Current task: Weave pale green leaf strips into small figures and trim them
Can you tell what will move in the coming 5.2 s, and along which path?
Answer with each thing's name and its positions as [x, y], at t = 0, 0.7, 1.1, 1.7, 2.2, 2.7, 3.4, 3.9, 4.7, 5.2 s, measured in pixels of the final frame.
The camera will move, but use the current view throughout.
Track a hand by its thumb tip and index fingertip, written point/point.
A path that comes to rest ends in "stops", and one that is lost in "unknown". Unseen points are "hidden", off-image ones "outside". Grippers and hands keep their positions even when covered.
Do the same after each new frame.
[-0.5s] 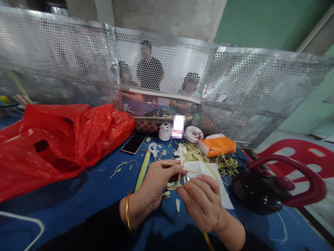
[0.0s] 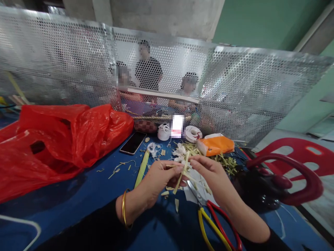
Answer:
small woven pale green leaf figure: [184, 172] [188, 178] [185, 171] [183, 168] [182, 166] [182, 168] [183, 172] [180, 165] [180, 167] [183, 176]
left hand: [188, 166]/[188, 169] [196, 185]/[197, 185] [192, 176]/[190, 175] [190, 170]/[187, 177] [186, 165]/[187, 171] [188, 167]/[187, 174] [187, 170]/[187, 175] [188, 169]/[185, 164] [186, 170]/[184, 165] [183, 188]/[190, 194]
right hand: [190, 160]/[188, 163] [188, 163]/[194, 172] [191, 159]/[190, 163] [192, 166]/[190, 172] [193, 162]/[190, 164] [191, 164]/[187, 166] [193, 161]/[189, 161] [182, 179]/[174, 177] [188, 180]/[180, 176] [183, 173]/[185, 179]

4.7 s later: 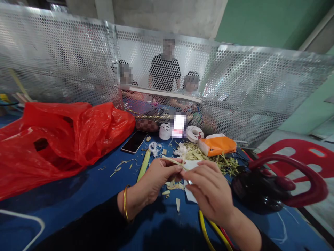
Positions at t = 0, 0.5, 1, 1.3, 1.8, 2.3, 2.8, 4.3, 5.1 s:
small woven pale green leaf figure: [182, 167] [185, 176] [181, 179] [184, 171] [187, 173] [181, 166] [182, 168] [182, 164] [185, 169]
left hand: [188, 170]/[186, 165] [185, 187]/[192, 194] [185, 195]/[191, 201] [190, 166]/[188, 174] [196, 175]/[189, 177] [183, 160]/[182, 169] [184, 168]/[183, 168] [182, 159]/[184, 166] [189, 171]/[188, 173]
right hand: [190, 179]/[182, 176] [185, 172]/[187, 178] [186, 173]/[184, 181] [199, 154]/[194, 154] [188, 164]/[191, 173] [189, 163]/[189, 168] [188, 171]/[190, 179] [187, 169]/[184, 165] [190, 161]/[191, 168]

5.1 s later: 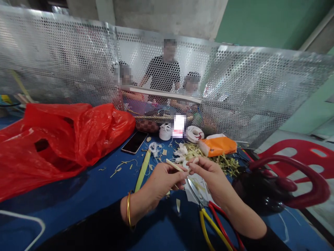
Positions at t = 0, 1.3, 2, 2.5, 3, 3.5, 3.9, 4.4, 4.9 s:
left hand: [189, 172]/[188, 173] [187, 170]/[186, 175] [187, 163]/[188, 168] [189, 168]/[191, 170] [189, 170]/[189, 166] [181, 162]/[180, 161] [184, 168]/[184, 166] [190, 176]/[192, 176] [189, 177]/[190, 174]
right hand: [190, 162]/[191, 169] [190, 173]/[186, 172] [187, 182]/[178, 176] [190, 166]/[193, 175] [187, 165]/[191, 176] [187, 167]/[190, 166] [192, 169]/[186, 170] [191, 168]/[190, 171] [190, 166]/[191, 171]

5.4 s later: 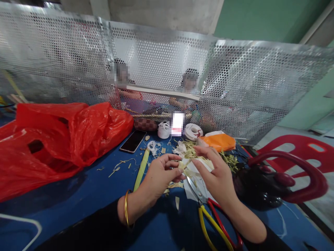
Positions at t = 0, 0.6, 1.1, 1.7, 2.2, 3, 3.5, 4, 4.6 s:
left hand: [184, 171]/[181, 160] [185, 175]/[184, 160] [186, 176]/[182, 167] [187, 176]/[182, 173] [187, 175]/[181, 171] [182, 164]/[176, 161] [184, 167]/[178, 163] [186, 170]/[181, 168] [186, 169]/[180, 167]
right hand: [193, 160]/[191, 153] [187, 168]/[183, 168] [187, 172]/[185, 173] [186, 171]/[184, 173] [185, 168]/[185, 170] [190, 162]/[189, 163] [191, 162]/[193, 164] [190, 163]/[184, 157] [190, 167]/[183, 165]

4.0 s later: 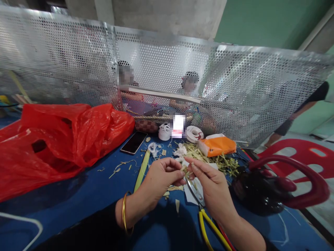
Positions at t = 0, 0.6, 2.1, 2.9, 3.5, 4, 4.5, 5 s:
left hand: [187, 173]/[182, 170] [187, 171]/[181, 169] [189, 175]/[187, 172] [187, 176]/[186, 170] [185, 178]/[183, 167] [188, 180]/[184, 165] [188, 180]/[184, 164] [184, 179]/[185, 163]
right hand: [191, 166]/[185, 159] [191, 169]/[184, 167] [189, 171]/[188, 169] [190, 170]/[190, 166] [188, 172]/[190, 175] [187, 171]/[191, 177] [188, 174]/[189, 177] [185, 172]/[188, 175]

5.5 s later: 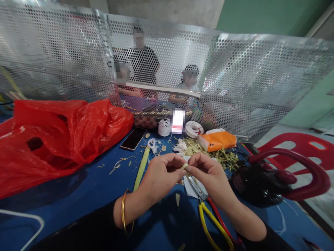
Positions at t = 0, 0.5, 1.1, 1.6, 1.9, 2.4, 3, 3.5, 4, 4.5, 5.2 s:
small woven pale green leaf figure: [185, 167] [183, 162] [183, 162] [182, 162] [184, 168] [183, 174] [189, 175] [191, 178] [189, 171] [186, 165] [183, 162]
left hand: [189, 170]/[187, 167] [186, 166]/[184, 160] [185, 166]/[184, 160] [184, 168]/[180, 158] [184, 172]/[182, 159] [185, 176]/[184, 162] [189, 180]/[186, 172] [192, 185]/[195, 177] [189, 176]/[190, 172] [188, 167]/[184, 162] [180, 163]/[185, 159]
right hand: [186, 165]/[191, 169] [188, 164]/[188, 164] [188, 164]/[188, 167] [188, 165]/[185, 168] [188, 166]/[187, 160] [185, 169]/[187, 176] [189, 160]/[191, 167] [187, 159]/[190, 168] [189, 157]/[189, 164] [191, 159]/[192, 166] [184, 176]/[176, 171]

